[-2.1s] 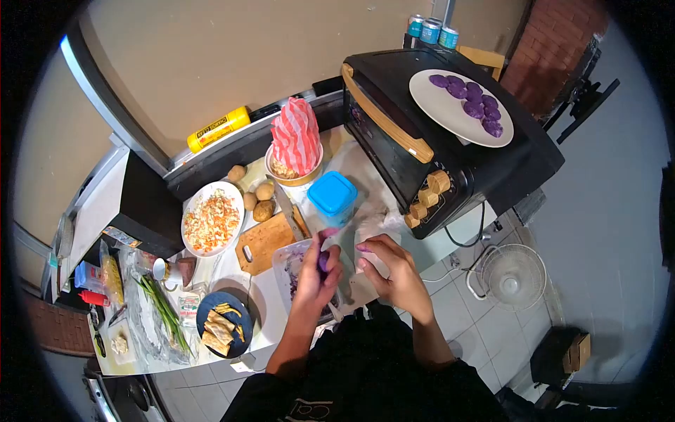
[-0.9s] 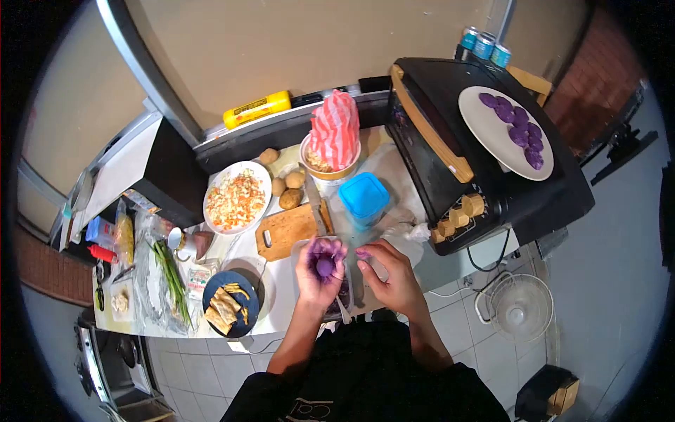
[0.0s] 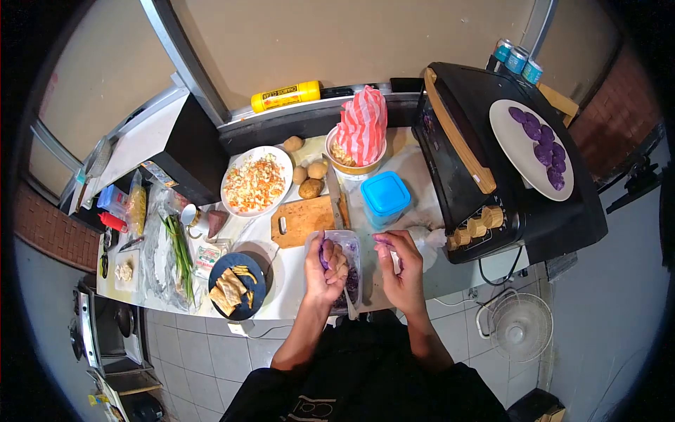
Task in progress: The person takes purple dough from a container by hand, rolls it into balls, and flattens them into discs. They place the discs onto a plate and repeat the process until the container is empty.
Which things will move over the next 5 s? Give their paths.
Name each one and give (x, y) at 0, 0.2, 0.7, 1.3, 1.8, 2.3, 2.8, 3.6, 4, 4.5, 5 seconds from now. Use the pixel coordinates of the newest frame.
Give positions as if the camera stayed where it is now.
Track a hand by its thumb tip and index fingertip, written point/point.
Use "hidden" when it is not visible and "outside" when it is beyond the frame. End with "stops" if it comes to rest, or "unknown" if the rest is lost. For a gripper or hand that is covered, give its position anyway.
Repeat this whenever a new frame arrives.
smooth purple dough piece: (325, 256) (339, 251) (338, 269) (345, 272) (351, 275) (359, 274) (344, 264) (356, 269) (367, 272) (366, 274) (356, 279)
left hand: (315, 232)/(324, 256) (313, 230)/(338, 238) (309, 246)/(352, 230) (327, 244)/(369, 227) (332, 245)/(365, 225) (336, 245)/(377, 232) (328, 238)/(357, 233) (327, 243)/(364, 225) (352, 256)/(375, 238) (354, 264)/(368, 244) (357, 282)/(359, 249)
right hand: (381, 247)/(377, 235) (376, 256)/(371, 237) (334, 268)/(343, 222) (332, 280)/(349, 220) (348, 264)/(375, 207) (364, 248)/(382, 202) (359, 265)/(381, 222) (350, 284)/(357, 244) (366, 285)/(370, 257) (366, 287)/(367, 260) (352, 291)/(349, 263)

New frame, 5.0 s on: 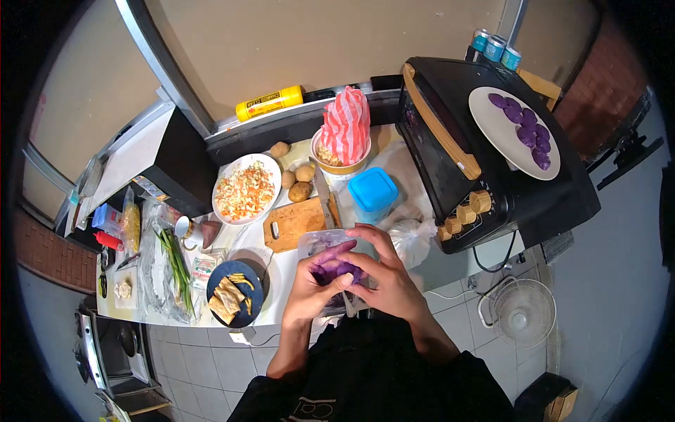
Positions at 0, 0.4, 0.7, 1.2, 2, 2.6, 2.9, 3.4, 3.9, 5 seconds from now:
smooth purple dough piece: (349, 273) (353, 276) (363, 274) (369, 280) (344, 312) (373, 321) (404, 302) (469, 278) (529, 235) (550, 166)
left hand: (350, 276)/(350, 244) (356, 283)/(350, 239) (366, 282)/(352, 229) (375, 292)/(355, 226) (350, 328)/(335, 250) (378, 331)/(373, 259) (410, 317)/(396, 243) (472, 291)/(465, 222) (530, 237)/(528, 169) (553, 175)/(557, 133)
right hand: (346, 286)/(339, 257) (352, 288)/(343, 262) (359, 285)/(353, 261) (358, 290)/(345, 268) (340, 323)/(323, 293) (372, 334)/(356, 306) (399, 317)/(387, 287) (462, 296)/(464, 262) (521, 251)/(531, 219) (542, 187)/(551, 155)

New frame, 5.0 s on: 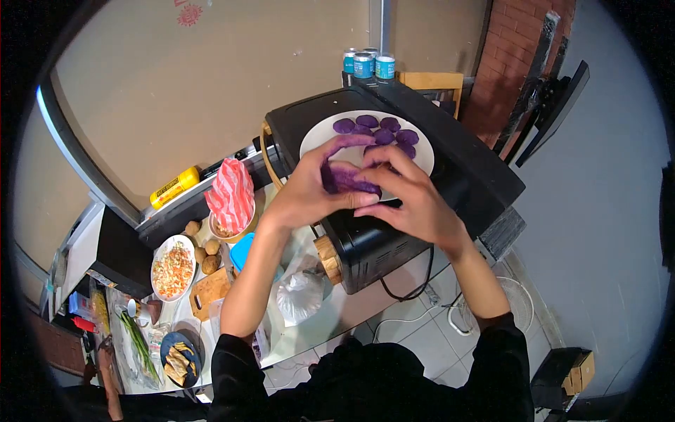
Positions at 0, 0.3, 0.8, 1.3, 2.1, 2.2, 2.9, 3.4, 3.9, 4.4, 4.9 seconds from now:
smooth purple dough piece: (366, 189) (355, 165) (365, 169) (364, 169) (367, 165) (368, 166) (373, 172) stops
left hand: (372, 199)/(370, 142) (363, 174)/(364, 151) (370, 178)/(366, 160) (372, 181)/(370, 158) (372, 178)/(376, 153) (370, 176)/(375, 149) (373, 175)/(369, 157) (366, 180)/(364, 165) (366, 184)/(360, 173) (370, 189)/(375, 171) (242, 265)/(242, 238)
right hand: (366, 217)/(360, 177) (402, 190)/(402, 144) (412, 196)/(416, 163) (408, 198)/(411, 168) (408, 194)/(411, 166) (408, 193)/(411, 166) (407, 176)/(410, 157) (393, 181)/(396, 163) (382, 184)/(383, 170) (386, 186)/(382, 170) (365, 239)/(359, 212)

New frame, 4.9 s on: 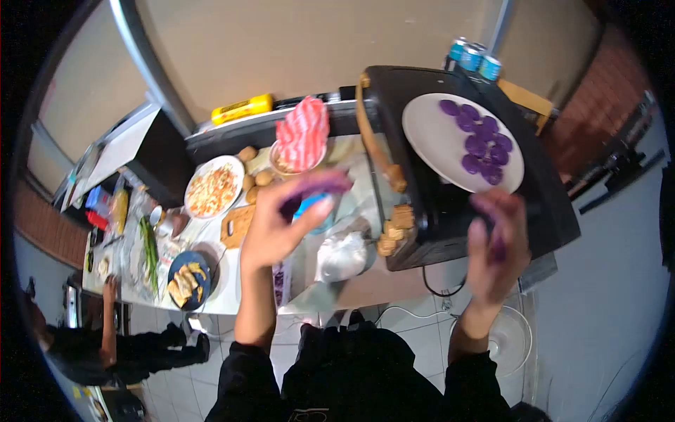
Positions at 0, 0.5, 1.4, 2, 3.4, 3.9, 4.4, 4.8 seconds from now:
clear plastic dough container: (277, 280) (277, 280) (219, 267) (236, 268) (271, 266) stops
metal spoon: hidden (267, 294) (251, 269) (264, 266) (276, 293) stops
left hand: (331, 207)/(339, 177) (232, 272)/(235, 261) (232, 267)/(235, 255) (227, 273)/(231, 261) (242, 267)/(254, 272) (247, 271)/(256, 279) stops
right hand: (466, 224)/(471, 196) (282, 298)/(288, 294) (250, 290)/(251, 278) (258, 283)/(261, 280) (247, 289)/(249, 270) (252, 288)/(252, 274) (244, 296)/(245, 274) (248, 301)/(249, 279)

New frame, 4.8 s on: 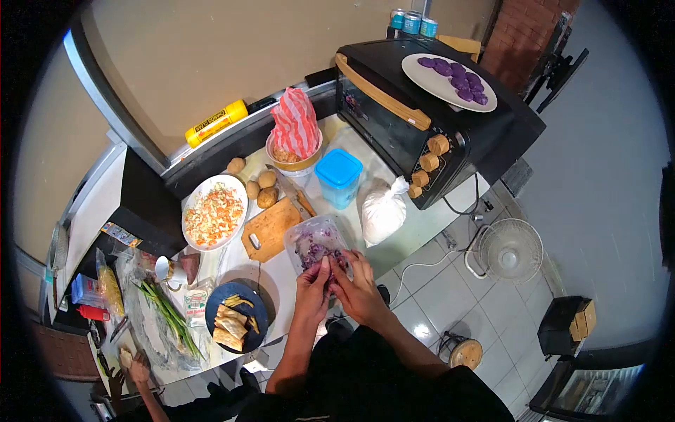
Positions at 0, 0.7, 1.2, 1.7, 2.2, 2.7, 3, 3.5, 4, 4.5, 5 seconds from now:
crumbly purple dough lump: (326, 267) (331, 267) (333, 272) (329, 275) (327, 273) (323, 270) (321, 271) (325, 266) (331, 247) (336, 246) (343, 244)
left hand: (323, 261)/(333, 261) (324, 262)/(335, 259) (326, 264)/(338, 263) (318, 257)/(334, 258) (317, 257)/(329, 256) (316, 252)/(322, 274) (307, 244)/(324, 246) (308, 242)/(334, 239) (311, 232)/(325, 222) (310, 234)/(334, 223) (328, 229)/(329, 215)
right hand: (336, 286)/(331, 259) (340, 284)/(340, 256) (345, 290)/(346, 259) (335, 295)/(329, 268) (345, 290)/(342, 268) (348, 281)/(349, 264) (350, 275)/(349, 263) (338, 280)/(337, 254) (336, 280)/(330, 245) (342, 281)/(331, 245) (357, 269)/(345, 231)

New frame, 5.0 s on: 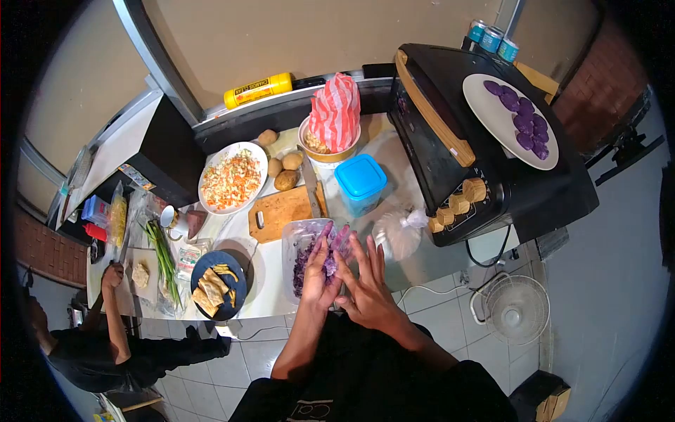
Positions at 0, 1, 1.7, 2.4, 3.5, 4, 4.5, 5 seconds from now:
left hand: (322, 241)/(332, 225) (314, 237)/(339, 224) (306, 238)/(332, 223) (315, 240)/(327, 225) (301, 238)/(322, 226) (301, 242)/(329, 233) (312, 248)/(341, 244) (315, 245)/(333, 250)
right hand: (332, 296)/(335, 252) (333, 301)/(332, 262) (330, 300)/(329, 265) (338, 296)/(338, 261) (330, 296)/(333, 254) (329, 292)/(327, 259) (330, 287)/(333, 266) (341, 286)/(345, 255)

